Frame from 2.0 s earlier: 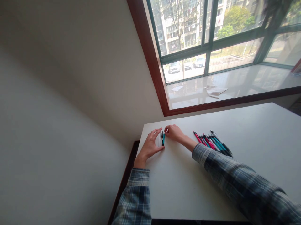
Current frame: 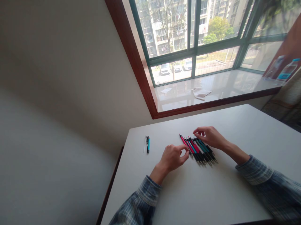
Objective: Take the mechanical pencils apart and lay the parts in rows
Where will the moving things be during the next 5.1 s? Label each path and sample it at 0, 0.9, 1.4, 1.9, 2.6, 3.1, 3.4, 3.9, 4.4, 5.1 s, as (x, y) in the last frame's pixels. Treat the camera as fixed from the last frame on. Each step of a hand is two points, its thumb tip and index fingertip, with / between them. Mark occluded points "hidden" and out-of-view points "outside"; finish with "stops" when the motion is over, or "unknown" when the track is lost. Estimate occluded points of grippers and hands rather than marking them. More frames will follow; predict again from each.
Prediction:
teal mechanical pencil with black grip: (205, 148) (204, 147) (208, 146) (187, 128) (180, 133) (175, 115) (181, 117) (181, 115) (181, 114) (178, 115)
small metal cone tip: hidden hidden hidden (174, 130) (167, 129) (159, 101) (165, 102) (166, 100) (167, 98) hidden
left hand: (188, 152)/(189, 153) (184, 150)/(184, 151) (184, 150)/(185, 151) (181, 139)/(178, 134) (168, 131)/(168, 130) (162, 100)/(162, 100) (166, 103)/(174, 100) (169, 102)/(172, 100) (169, 103)/(170, 98) (171, 99)/(168, 103)
right hand: (195, 134)/(194, 135) (197, 135)/(196, 137) (197, 134)/(195, 133) (198, 125)/(198, 124) (192, 136)/(190, 133) (178, 113)/(169, 118) (173, 106)/(175, 120) (172, 107)/(173, 117) (174, 108)/(175, 119) (171, 112)/(170, 120)

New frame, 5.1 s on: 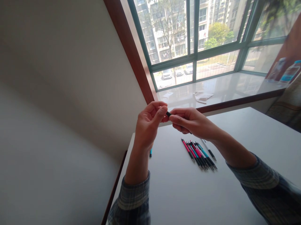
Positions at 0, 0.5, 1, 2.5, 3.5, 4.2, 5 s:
teal mechanical pencil with black grip: (177, 121) (176, 121) (179, 118) (170, 162) (170, 162) (170, 166) (172, 160)
left hand: (170, 106)/(167, 109) (169, 105)/(160, 115) (151, 126)/(147, 122) (162, 152)/(163, 146) (164, 152)/(167, 155) (162, 152)/(168, 159) (164, 153)/(166, 147)
right hand: (170, 119)/(169, 125) (168, 120)/(167, 124) (172, 117)/(170, 123) (169, 157)/(163, 157) (166, 158)/(166, 167) (167, 159)/(170, 170) (167, 159)/(167, 160)

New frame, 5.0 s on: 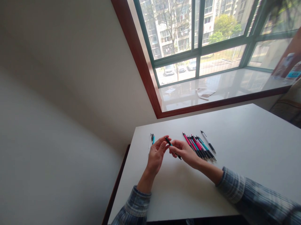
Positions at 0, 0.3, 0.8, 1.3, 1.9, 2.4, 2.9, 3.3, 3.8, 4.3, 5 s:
teal mechanical pencil with black grip: (174, 149) (172, 148) (177, 142) (207, 138) (211, 149) (212, 149) (218, 158) (216, 156) (175, 137) (156, 137) (161, 132)
bunch of mechanical pencils: (199, 148) (199, 148) (199, 148) (201, 147) (206, 154) (211, 162) (210, 168) (205, 163) stops
teal pencil barrel: (154, 139) (154, 139) (154, 139) (154, 139) (154, 139) (154, 139) (154, 139) (154, 139) (154, 139) (152, 143) (160, 138)
left hand: (166, 142)/(168, 137) (167, 143)/(165, 142) (169, 143)/(169, 136) (192, 148)/(196, 137) (205, 161)/(204, 149) (208, 143)/(212, 142) (199, 144)/(203, 139) (146, 138)/(146, 137) (150, 141)/(150, 137) (152, 140)/(153, 136) (158, 136)/(159, 133)
right hand: (169, 148)/(169, 149) (166, 152)/(172, 151) (172, 143)/(177, 145) (206, 139)/(205, 136) (207, 150)/(207, 145) (208, 152)/(204, 146) (210, 158)/(210, 153) (210, 156)/(208, 150) (172, 142)/(172, 140) (155, 142)/(156, 135) (160, 137)/(161, 131)

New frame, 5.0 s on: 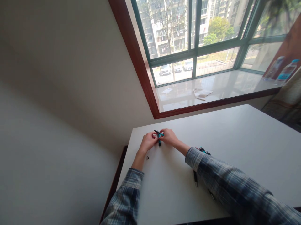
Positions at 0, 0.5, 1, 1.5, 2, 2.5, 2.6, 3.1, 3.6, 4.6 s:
teal mechanical pencil with black grip: (159, 134) (167, 129) (176, 126) (178, 126) (198, 121) (201, 125) (200, 125) (200, 127) stops
teal pencil barrel: (159, 140) (167, 136) (175, 131) stops
left hand: (157, 138)/(158, 134) (165, 135)/(166, 131) (173, 131)/(174, 128) (158, 131)/(158, 128) (158, 135)/(159, 137) (174, 131)/(173, 132) (174, 130)/(173, 132) (160, 132)/(159, 134) (163, 140)/(163, 140) (173, 131)/(173, 133)
right hand: (159, 138)/(159, 132) (167, 134)/(166, 131) (176, 131)/(175, 129) (177, 129)/(176, 126) (194, 124)/(192, 122) (196, 128)/(194, 126) (196, 128)/(193, 126) (196, 129)/(194, 128) (197, 130)/(194, 129) (197, 131)/(195, 127)

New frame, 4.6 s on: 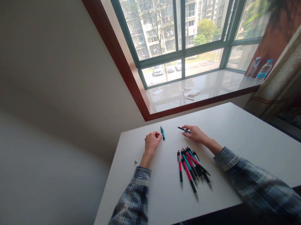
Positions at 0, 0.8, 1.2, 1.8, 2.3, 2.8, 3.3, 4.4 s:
teal mechanical pencil with black grip: (185, 131) (181, 132) (168, 135) (168, 135) (179, 131) (184, 131) (183, 133) (173, 141)
small metal cone tip: (135, 162) hidden hidden hidden hidden hidden (167, 136) hidden
left hand: (160, 135)/(161, 137) (138, 157)/(136, 152) (140, 163)/(140, 161) (150, 157)/(152, 154) (167, 143)/(170, 142) (152, 133)/(152, 131) (166, 140)/(169, 137) (164, 136)/(165, 130)
right hand: (183, 133)/(181, 129) (178, 136)/(177, 134) (166, 143)/(165, 135) (168, 140)/(165, 135) (176, 135)/(175, 130) (181, 133)/(179, 129) (182, 134)/(179, 129) (173, 141)/(170, 143)

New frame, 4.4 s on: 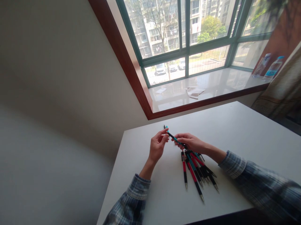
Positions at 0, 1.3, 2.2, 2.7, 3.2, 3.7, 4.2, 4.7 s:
teal mechanical pencil with black grip: (176, 140) (183, 133) (184, 129) (184, 128) (183, 130) (184, 131) (182, 133) (181, 134)
bunch of mechanical pencils: (197, 169) (197, 169) (188, 171) (170, 174) (140, 162) (140, 163) (141, 159) (140, 157)
left hand: (168, 134)/(168, 128) (166, 142)/(170, 143) (206, 177)/(200, 169) (184, 182)/(176, 176) (145, 158)/(144, 161) (149, 160)/(149, 162) (141, 162)/(145, 161) (148, 157)/(148, 156)
right hand: (177, 140)/(174, 141) (181, 132)/(178, 133) (183, 128)/(180, 129) (184, 128)/(180, 129) (183, 130)/(180, 131) (183, 131)/(180, 132) (181, 132)/(178, 133) (180, 135)/(178, 136)

